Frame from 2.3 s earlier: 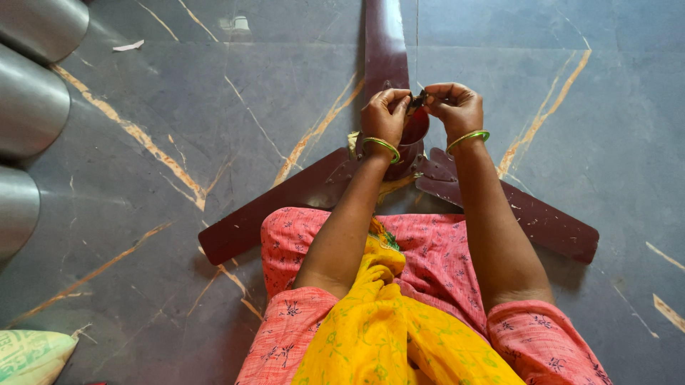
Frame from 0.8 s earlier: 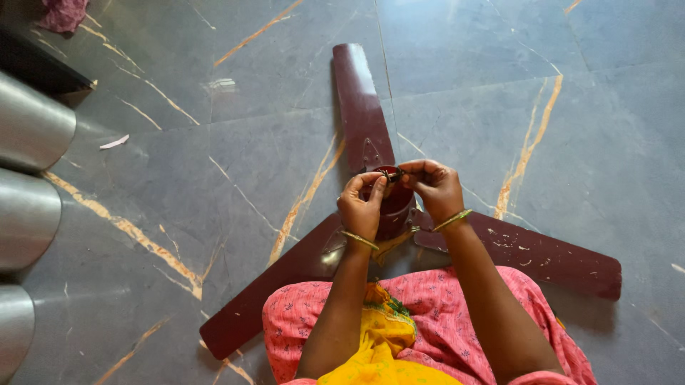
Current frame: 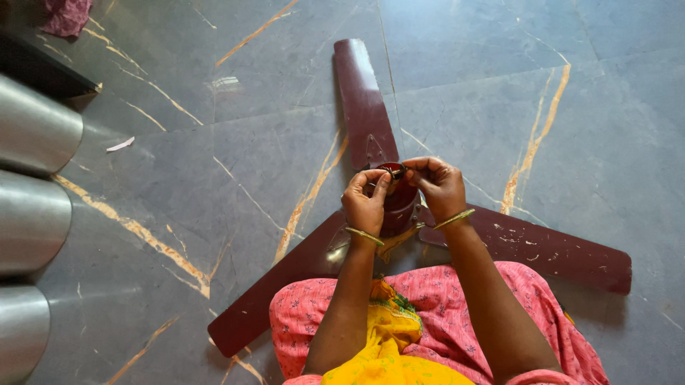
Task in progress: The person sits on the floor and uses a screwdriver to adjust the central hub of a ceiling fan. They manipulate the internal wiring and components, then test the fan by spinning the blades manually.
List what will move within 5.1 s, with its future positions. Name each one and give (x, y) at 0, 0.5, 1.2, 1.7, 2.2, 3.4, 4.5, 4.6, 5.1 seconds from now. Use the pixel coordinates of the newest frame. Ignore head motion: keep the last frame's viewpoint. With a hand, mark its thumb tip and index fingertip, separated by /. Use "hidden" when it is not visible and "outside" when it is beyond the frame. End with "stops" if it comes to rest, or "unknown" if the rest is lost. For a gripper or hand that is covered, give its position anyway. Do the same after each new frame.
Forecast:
left hand: (388, 174)/(384, 173) (388, 176)/(385, 174) (398, 266)/(390, 247) (354, 376)/(355, 370) (296, 382)/(292, 374) (385, 181)/(381, 182) stops

